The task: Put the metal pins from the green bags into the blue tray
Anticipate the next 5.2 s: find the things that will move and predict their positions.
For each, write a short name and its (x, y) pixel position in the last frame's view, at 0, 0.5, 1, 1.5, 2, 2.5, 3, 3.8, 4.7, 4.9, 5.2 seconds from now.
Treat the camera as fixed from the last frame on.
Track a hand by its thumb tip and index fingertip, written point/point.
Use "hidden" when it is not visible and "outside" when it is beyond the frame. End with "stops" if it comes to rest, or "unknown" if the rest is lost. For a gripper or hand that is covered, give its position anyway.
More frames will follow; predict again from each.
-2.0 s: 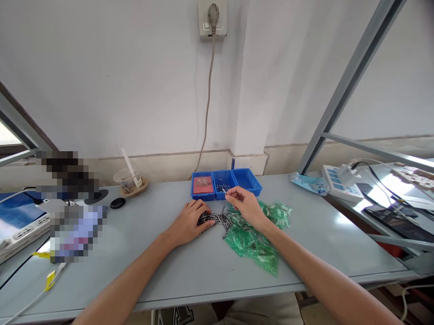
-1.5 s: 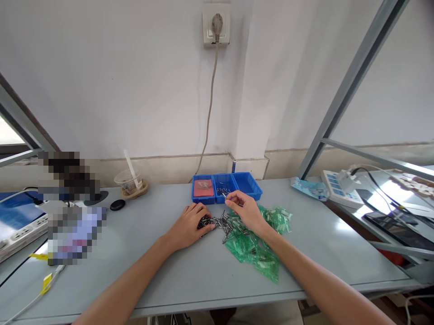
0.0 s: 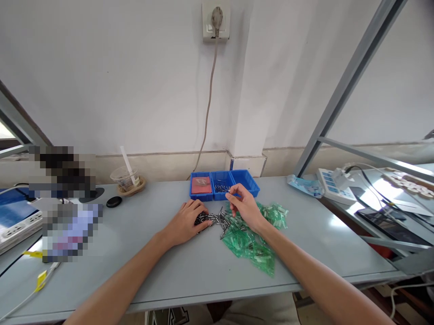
left hand: (211, 222)/(208, 217) (211, 222)/(208, 217) (211, 222)/(208, 217) (211, 222)/(208, 217) (211, 222)/(208, 218) (211, 222)/(208, 217) (211, 222)/(209, 217) (211, 222)/(208, 218) (213, 229)/(214, 211) (212, 226)/(213, 211) (213, 226)/(212, 207)
right hand: (227, 195)/(232, 196) (225, 196)/(228, 197) (225, 196)/(227, 196) (225, 198)/(225, 197) (228, 193)/(225, 195) (224, 198)/(228, 197) (228, 192)/(229, 199) (218, 221)/(219, 216) (217, 211)/(218, 211) (217, 211)/(218, 213) (218, 206)/(219, 211)

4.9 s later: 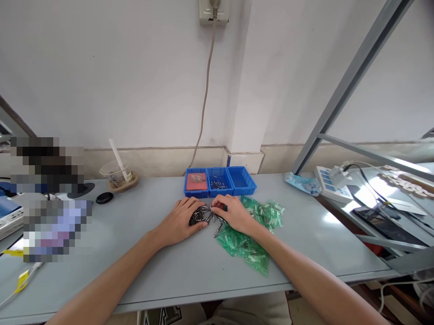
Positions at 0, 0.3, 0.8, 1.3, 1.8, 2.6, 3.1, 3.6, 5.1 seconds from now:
metal pin: (210, 207) (211, 202) (214, 196) (222, 189) (222, 184) (229, 183) (223, 187) (223, 186) hidden
left hand: (207, 223)/(208, 207) (208, 223)/(208, 204) (211, 230)/(214, 205) (217, 233)/(218, 214) (217, 236)/(218, 211) (212, 226)/(217, 213) (215, 238)/(215, 212) (211, 224)/(213, 214) (208, 219)/(206, 216)
right hand: (212, 208)/(213, 210) (214, 203)/(214, 208) (222, 193)/(221, 198) (226, 190)/(234, 195) (226, 189)/(225, 186) (230, 185)/(228, 189) (226, 191)/(227, 191) (225, 189)/(222, 195) (213, 219)/(216, 214)

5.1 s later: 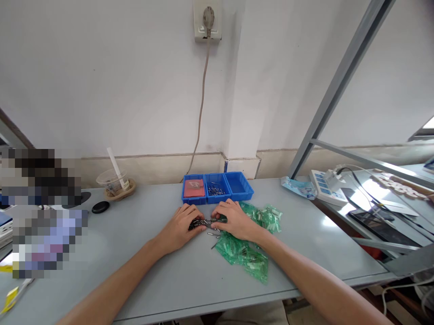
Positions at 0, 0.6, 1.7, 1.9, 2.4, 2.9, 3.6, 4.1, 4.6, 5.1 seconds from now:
metal pin: hidden (216, 209) (220, 198) (221, 200) (223, 201) (217, 205) (219, 201) (221, 199) stops
left hand: (206, 227)/(203, 224) (205, 226)/(204, 220) (214, 231)/(219, 218) (215, 230)/(215, 224) (213, 232)/(210, 217) (211, 233)/(203, 212) (210, 233)/(203, 213) (210, 234)/(201, 212) (209, 232)/(200, 215) (211, 232)/(208, 217)
right hand: (211, 226)/(214, 221) (217, 208)/(217, 213) (223, 198)/(221, 201) (222, 200)/(221, 203) (225, 202)/(224, 207) (219, 205)/(219, 211) (221, 202)/(220, 206) (224, 201)/(222, 205) (224, 200)/(222, 205) (224, 195)/(223, 203)

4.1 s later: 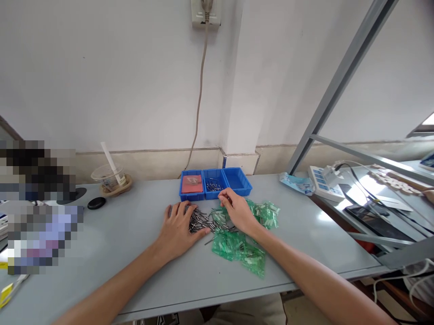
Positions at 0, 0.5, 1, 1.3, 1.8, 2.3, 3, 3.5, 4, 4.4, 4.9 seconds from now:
right hand: (223, 197)/(220, 201) (222, 196)/(220, 201) (222, 191)/(221, 199) (221, 194)/(218, 192) (221, 194)/(219, 204) (223, 193)/(221, 198) (218, 197)/(217, 203) (218, 198)/(218, 201) (220, 195)/(220, 196) stops

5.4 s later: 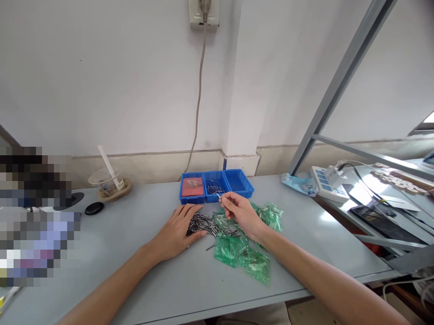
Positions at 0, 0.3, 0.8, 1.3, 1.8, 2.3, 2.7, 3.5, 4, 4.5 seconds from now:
left hand: (205, 231)/(205, 208) (205, 231)/(205, 208) (205, 231)/(205, 208) (205, 231)/(204, 208) (205, 231)/(205, 209) (207, 237)/(207, 214) (206, 250)/(209, 216) (201, 228)/(208, 217) (203, 233)/(208, 214) (205, 235)/(210, 215)

